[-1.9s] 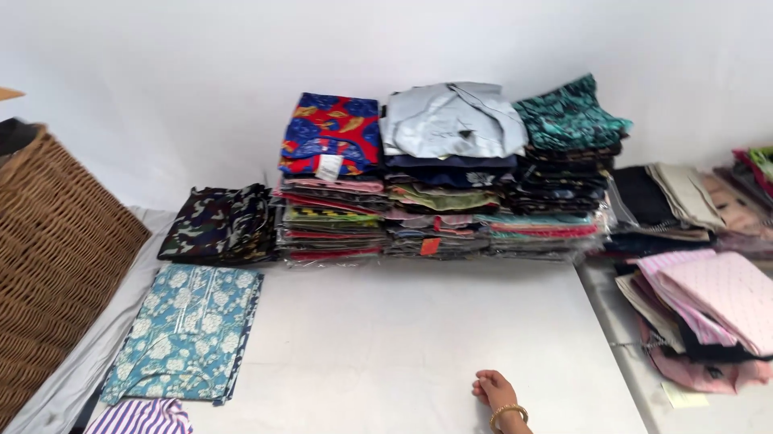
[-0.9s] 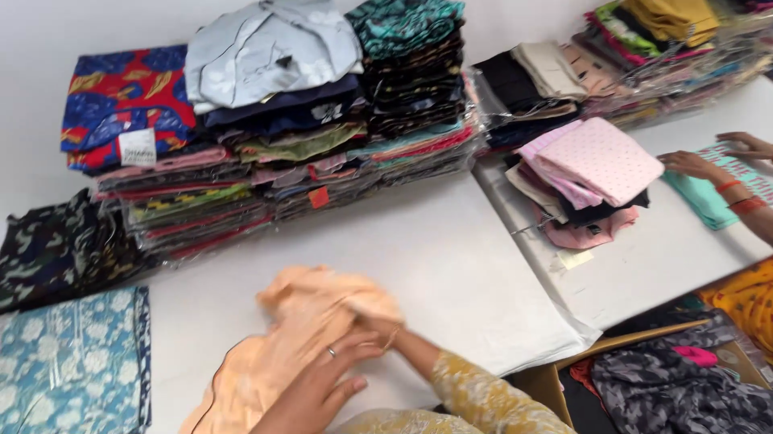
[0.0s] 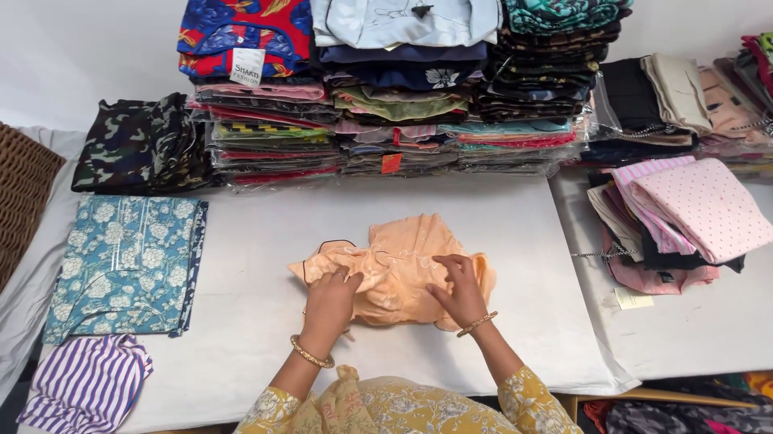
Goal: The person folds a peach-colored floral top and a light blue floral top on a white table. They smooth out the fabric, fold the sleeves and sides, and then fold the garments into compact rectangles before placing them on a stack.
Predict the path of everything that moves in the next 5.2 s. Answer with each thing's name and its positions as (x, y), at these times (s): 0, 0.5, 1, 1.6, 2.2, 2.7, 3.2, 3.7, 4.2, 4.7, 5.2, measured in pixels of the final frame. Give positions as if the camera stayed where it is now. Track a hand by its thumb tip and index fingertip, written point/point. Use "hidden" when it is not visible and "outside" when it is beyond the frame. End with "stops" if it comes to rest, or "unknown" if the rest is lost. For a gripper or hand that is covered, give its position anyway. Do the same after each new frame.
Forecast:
peach floral top: (396, 280) (350, 267) (374, 373) (360, 258) (360, 255) (358, 297) (365, 303) (370, 289) (381, 179) (359, 277) (367, 302)
left hand: (351, 291)/(360, 273) (168, 235)/(143, 201) unknown
right hand: (429, 290)/(438, 257) (471, 257)/(468, 242) (617, 343)/(595, 334) (530, 262)/(532, 256) (470, 290)/(473, 287) (501, 329)/(504, 321) (517, 329)/(516, 325) (564, 295)/(548, 279) (639, 151)/(649, 137) (490, 314)/(483, 309) (498, 277)/(503, 265)

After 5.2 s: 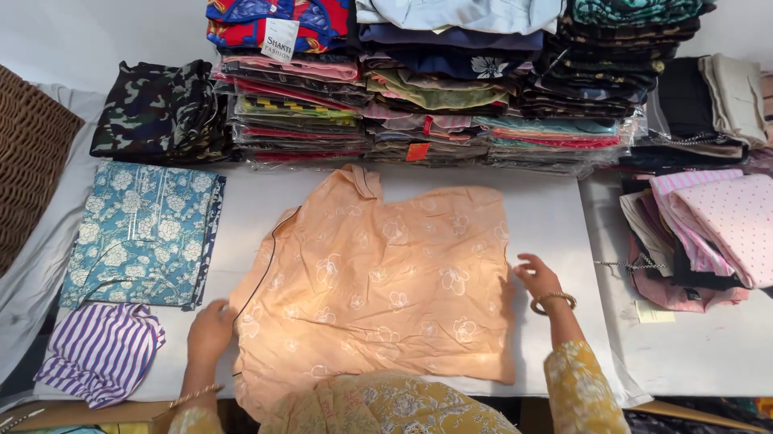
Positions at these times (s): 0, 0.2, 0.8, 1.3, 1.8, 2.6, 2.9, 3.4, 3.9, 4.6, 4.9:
peach floral top: (377, 287) (379, 278) (386, 270) (365, 265) (360, 270) (364, 296) (366, 295) (369, 295) (365, 295) (366, 295) (373, 281)
left hand: (233, 309)/(226, 303) (273, 239)/(268, 227) (330, 189)/(319, 181) (235, 192)/(237, 188) (228, 221)/(230, 223) (253, 294)/(251, 309) (259, 299)/(260, 306) (251, 321)/(252, 320) (236, 305)/(240, 307) (185, 310)/(196, 298) (203, 190)/(214, 187)
right hand: (514, 271)/(519, 258) (478, 242)/(497, 224) (482, 205)/(480, 190) (524, 219)/(526, 216) (465, 190)/(470, 175) (484, 280)/(487, 266) (485, 294)/(493, 273) (496, 290)/(490, 277) (524, 291)/(521, 277) (548, 305)/(548, 299) (556, 226)/(558, 222)

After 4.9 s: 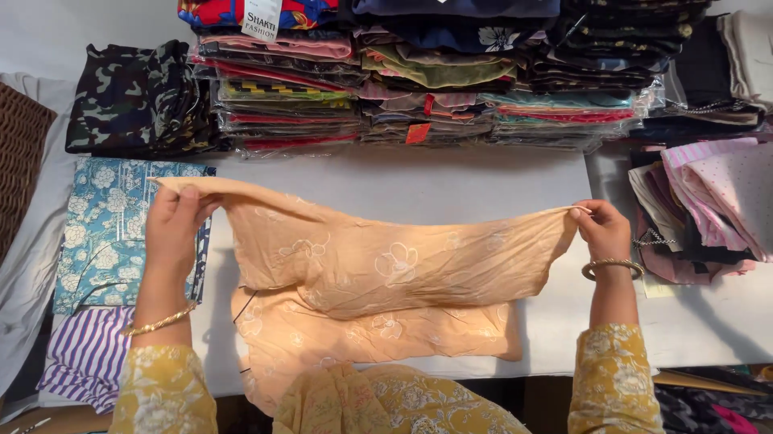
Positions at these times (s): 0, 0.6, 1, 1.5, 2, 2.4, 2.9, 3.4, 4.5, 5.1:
peach floral top: (380, 277) (393, 245) (392, 251) (383, 253) (371, 251) (368, 246) (374, 243) (368, 240) (364, 240) (372, 243)
left hand: (189, 188)/(201, 183) (281, 122)/(275, 117) (286, 189)/(284, 173) (284, 195)/(273, 179) (299, 303)/(282, 276) (287, 315)/(266, 289) (291, 347)/(263, 318) (288, 347)/(266, 321) (287, 342)/(266, 314) (288, 343)/(274, 317)
right hand: (575, 210)/(577, 206) (509, 147)/(514, 143) (484, 177)/(494, 152) (489, 202)/(496, 184) (493, 282)/(512, 273) (520, 307)/(528, 307) (460, 273)/(468, 269) (466, 272)/(468, 270) (451, 288)/(461, 281) (538, 323)/(544, 321)

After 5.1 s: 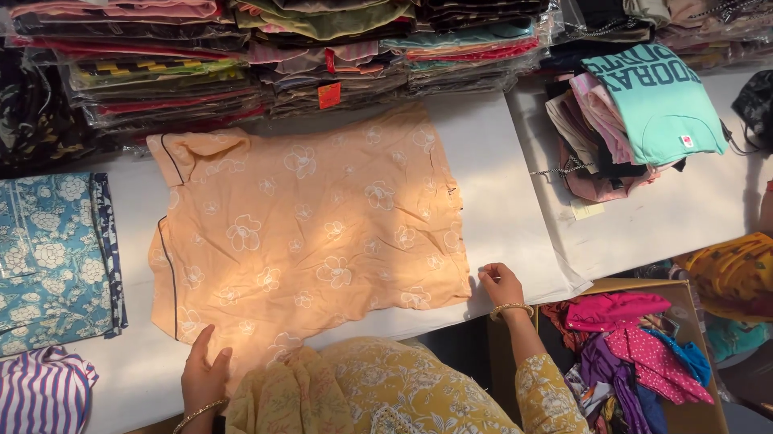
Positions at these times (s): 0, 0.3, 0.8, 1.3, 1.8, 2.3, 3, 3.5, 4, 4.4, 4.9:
peach floral top: (309, 227) (317, 234) (315, 240) (312, 229) (312, 229) (312, 229) (312, 229) (312, 229) (326, 233) (313, 227) (307, 208)
left hand: (229, 353)/(209, 329) (231, 368)/(217, 342) (166, 306)/(149, 307) (251, 262)/(234, 235) (252, 201)/(241, 182) (203, 178)/(189, 168) (211, 276)/(187, 254) (275, 361)/(258, 336) (232, 401)/(228, 387) (196, 358)/(194, 326) (134, 344)/(143, 329)
right hand: (481, 275)/(487, 271) (468, 284)/(476, 277) (389, 247)/(389, 221) (351, 227)/(350, 201) (342, 185)/(341, 159) (398, 132)/(405, 112) (433, 210)/(444, 186) (424, 285)/(429, 257) (472, 297)/(488, 290) (477, 268)/(481, 254) (472, 240)/(473, 235)

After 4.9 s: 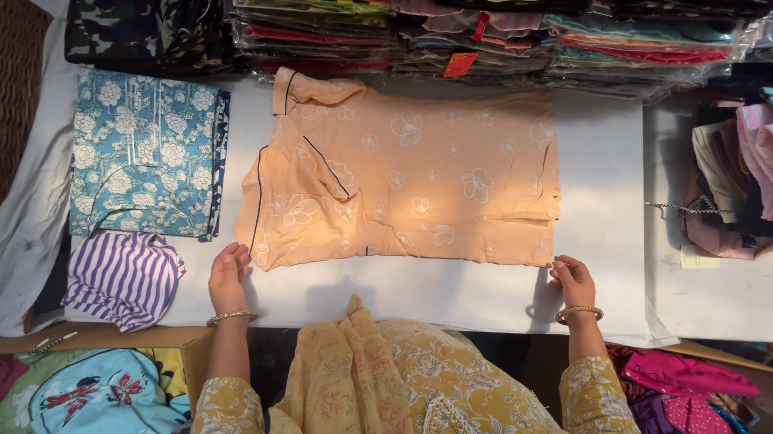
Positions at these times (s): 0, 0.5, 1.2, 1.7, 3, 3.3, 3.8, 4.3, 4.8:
peach floral top: (405, 178) (407, 183) (409, 195) (408, 194) (407, 174) (405, 171) (396, 180) (403, 181) (421, 191)
left hand: (229, 254)/(236, 243) (282, 273)/(273, 259) (272, 257)/(267, 263) (365, 275)/(361, 245) (339, 258)/(334, 229) (340, 255)/(333, 225) (329, 239)/(325, 213) (332, 237)/(320, 214) (379, 243)/(377, 214)
right hand: (560, 261)/(561, 255) (540, 270)/(547, 269) (545, 285)/(556, 276) (453, 273)/(455, 246) (343, 163)/(353, 148) (349, 140)/(355, 131) (364, 175)/(365, 163) (389, 229)/(378, 222) (391, 242)/(389, 215)

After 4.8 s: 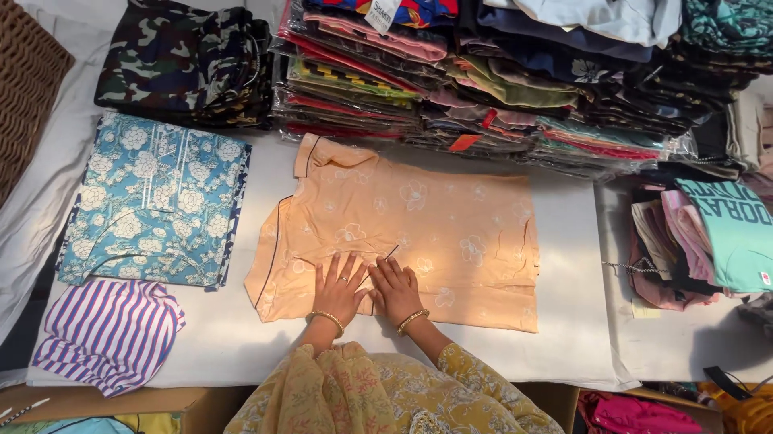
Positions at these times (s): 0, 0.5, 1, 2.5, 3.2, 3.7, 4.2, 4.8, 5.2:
peach floral top: (401, 244) (401, 244) (401, 244) (397, 264) (401, 258) stops
left hand: (365, 292)/(365, 264) (370, 283)/(371, 256) (317, 191)/(298, 167) (301, 202)/(291, 179) (299, 217)/(300, 203) (291, 212)/(285, 186) (344, 250)/(336, 224) (293, 295)/(292, 280) (281, 221)/(262, 205)
right hand: (377, 291)/(375, 265) (512, 282)/(524, 259) (556, 239)/(565, 233) (518, 255)/(514, 248) (462, 256)/(463, 234) (520, 230)/(529, 212) (491, 244)/(497, 222) (413, 271)/(411, 250) (353, 298)/(342, 275)

